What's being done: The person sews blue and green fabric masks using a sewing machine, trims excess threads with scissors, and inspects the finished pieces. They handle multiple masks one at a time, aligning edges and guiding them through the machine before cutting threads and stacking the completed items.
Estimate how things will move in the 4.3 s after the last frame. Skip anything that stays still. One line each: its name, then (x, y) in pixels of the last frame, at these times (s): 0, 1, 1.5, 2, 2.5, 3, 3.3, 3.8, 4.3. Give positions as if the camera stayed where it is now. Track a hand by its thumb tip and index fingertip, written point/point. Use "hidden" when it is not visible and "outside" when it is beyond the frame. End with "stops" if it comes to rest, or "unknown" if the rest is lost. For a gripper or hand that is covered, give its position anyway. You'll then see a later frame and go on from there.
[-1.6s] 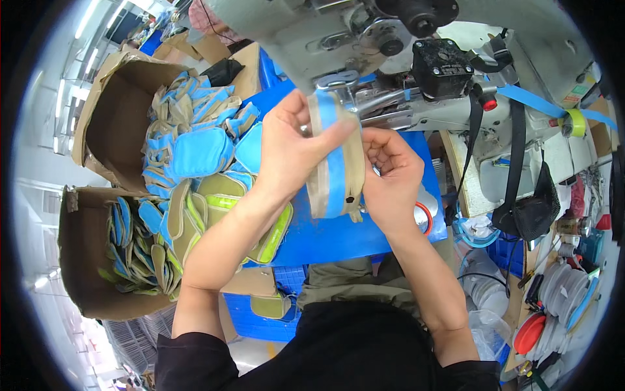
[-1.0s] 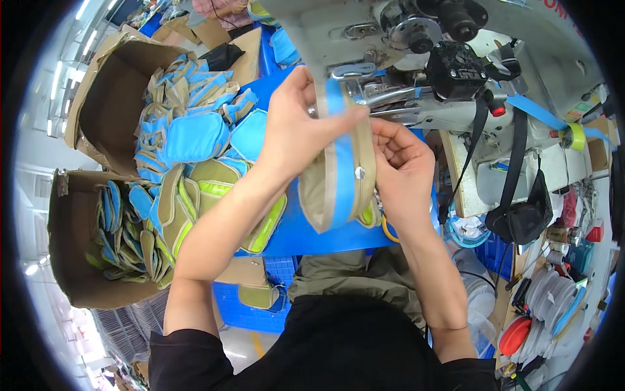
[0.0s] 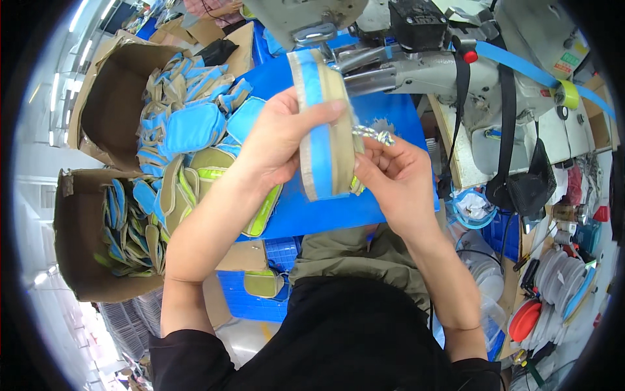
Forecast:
blue and khaki fabric pouch with green mesh panel: (324, 125) (305, 113) (321, 116) (326, 115) (324, 106) (316, 97) (314, 101) (317, 93) (314, 89)
left hand: (341, 104)/(342, 100) (284, 85)/(306, 89) (327, 104)/(339, 105) (337, 103)/(342, 104) (337, 83)/(339, 90) (321, 98)/(331, 94) (330, 98)/(338, 99) (328, 79)/(334, 81) (320, 93)/(324, 86)
right hand: (351, 159)/(346, 143) (334, 145)/(336, 123) (346, 139)/(340, 108) (349, 144)/(346, 120) (346, 127)/(342, 107) (339, 120)/(339, 102) (341, 125)/(343, 109) (339, 106)/(342, 92) (337, 118)/(347, 99)

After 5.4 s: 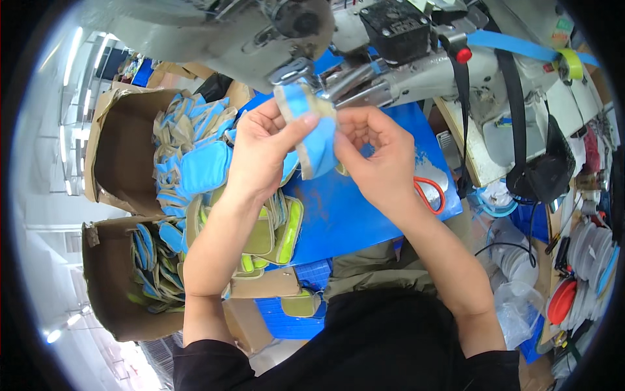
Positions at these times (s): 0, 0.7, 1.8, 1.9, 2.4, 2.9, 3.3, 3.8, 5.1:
left hand: (313, 120)/(316, 103) (320, 114)/(312, 91) (331, 121)/(336, 121) (329, 113)/(333, 114) (315, 124)/(328, 120) (326, 135)/(336, 135) (317, 119)/(323, 113) (295, 112)/(308, 107) (305, 119)/(317, 108)
right hand: (335, 136)/(338, 121) (337, 136)/(335, 120) (345, 156)/(339, 129) (341, 146)/(335, 120) (346, 150)/(344, 131) (346, 149)/(344, 136) (340, 122)/(339, 117) (338, 129)/(339, 118) (337, 128)/(339, 119)

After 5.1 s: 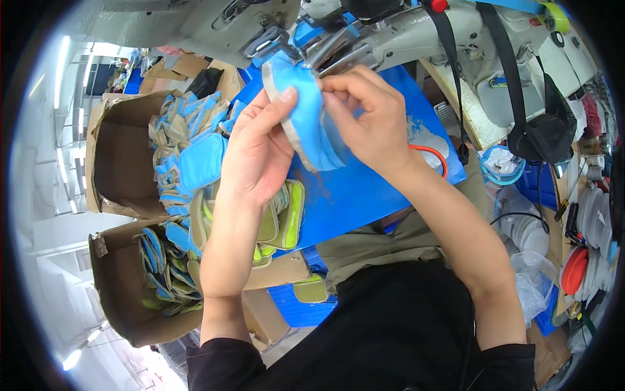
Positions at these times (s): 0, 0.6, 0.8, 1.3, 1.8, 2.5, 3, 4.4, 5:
blue and khaki fabric pouch with green mesh panel: (303, 109) (298, 95) (302, 94) (304, 111) (304, 110) (309, 105) (327, 119) stops
left hand: (289, 91)/(301, 80) (314, 98)/(308, 86) (320, 96)/(312, 82) (308, 84)/(301, 72) (312, 92)/(298, 71) (304, 84)/(300, 76) (324, 77)/(310, 65) (295, 78)/(287, 64) (305, 81)/(291, 63)
right hand: (324, 98)/(325, 89) (329, 98)/(326, 90) (332, 100)/(331, 92) (329, 97)/(327, 88) (318, 111)/(322, 94) (327, 113)/(328, 97) (338, 100)/(334, 86) (357, 87)/(353, 77) (340, 113)/(338, 100)

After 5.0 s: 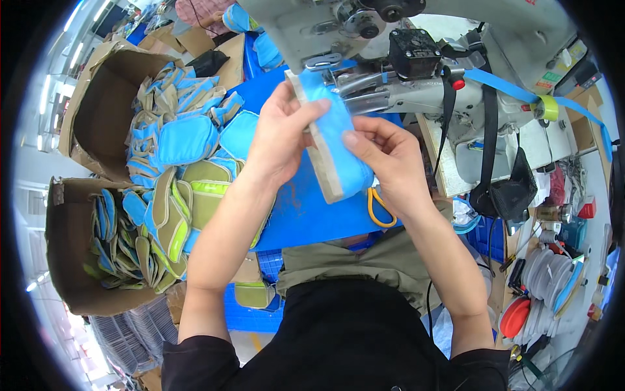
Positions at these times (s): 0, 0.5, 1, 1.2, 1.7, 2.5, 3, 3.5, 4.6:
blue and khaki fabric pouch with green mesh panel: (330, 137) (325, 122) (319, 97) (326, 93) (309, 102) (300, 150) (300, 156) (304, 165) (308, 207)
scissors with orange and red handles: (378, 197) (378, 197) (378, 197) (378, 197) (378, 197) (378, 197) (358, 192) (374, 196) (389, 188)
left hand: (327, 101)/(316, 80) (347, 117)/(324, 84) (332, 95)/(312, 73) (325, 82)/(327, 72) (310, 107)/(305, 92) (290, 137)/(293, 120) (254, 137)/(272, 126) (252, 142)/(276, 134) (333, 220)/(328, 192)
right hand: (348, 138)/(346, 127) (349, 138)/(345, 122) (573, 82)/(576, 68) unknown

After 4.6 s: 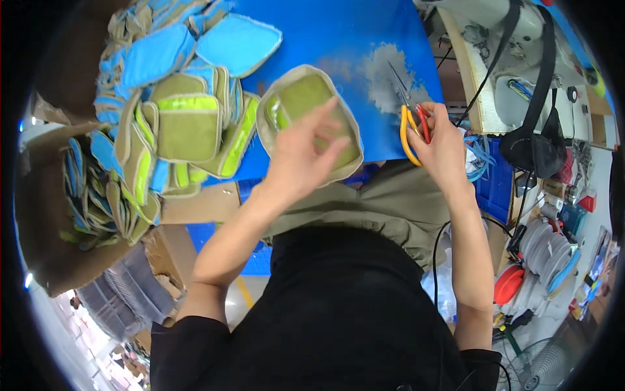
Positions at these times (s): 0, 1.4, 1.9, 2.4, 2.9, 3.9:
blue and khaki fabric pouch with green mesh panel: (308, 119) (308, 131) (303, 75) hidden hidden hidden
blue fabric pouch piece with khaki trim: (156, 55) (156, 55) (156, 55) (156, 55) (164, 42) (286, 44)
left hand: (341, 139)/(336, 100) (266, 137)/(254, 123) (262, 55)/(260, 42) (189, 52)/(183, 46) (127, 56)/(123, 55) (217, 50)/(261, 43)
right hand: (410, 131)/(425, 111) (380, 162)/(377, 150) (400, 158)/(399, 150) (409, 170)/(407, 163) (386, 152)/(386, 137) (358, 47)/(362, 17)

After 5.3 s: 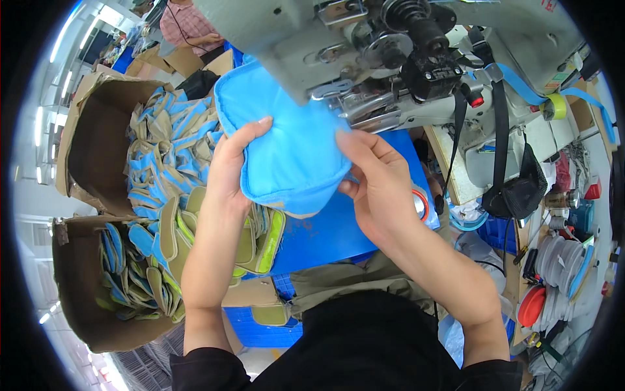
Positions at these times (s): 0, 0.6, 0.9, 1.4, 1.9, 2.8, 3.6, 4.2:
blue fabric pouch piece with khaki trim: (283, 139) (284, 132) (289, 132) (284, 127) (315, 138) (326, 144) (321, 129) (322, 129)
left hand: (268, 123)/(277, 112) (263, 113)/(279, 109) (262, 136)/(274, 127) (267, 137)/(251, 114) (314, 151)/(343, 126) (308, 160)/(338, 135) (313, 156)/(339, 129) (314, 144)/(333, 122)
right hand: (346, 135)/(344, 140) (342, 139)/(344, 137) (358, 128)/(345, 139) (336, 145)/(343, 141) (340, 154)/(356, 142) (336, 153)/(338, 143) (339, 141)/(337, 136) (338, 136)/(338, 136)

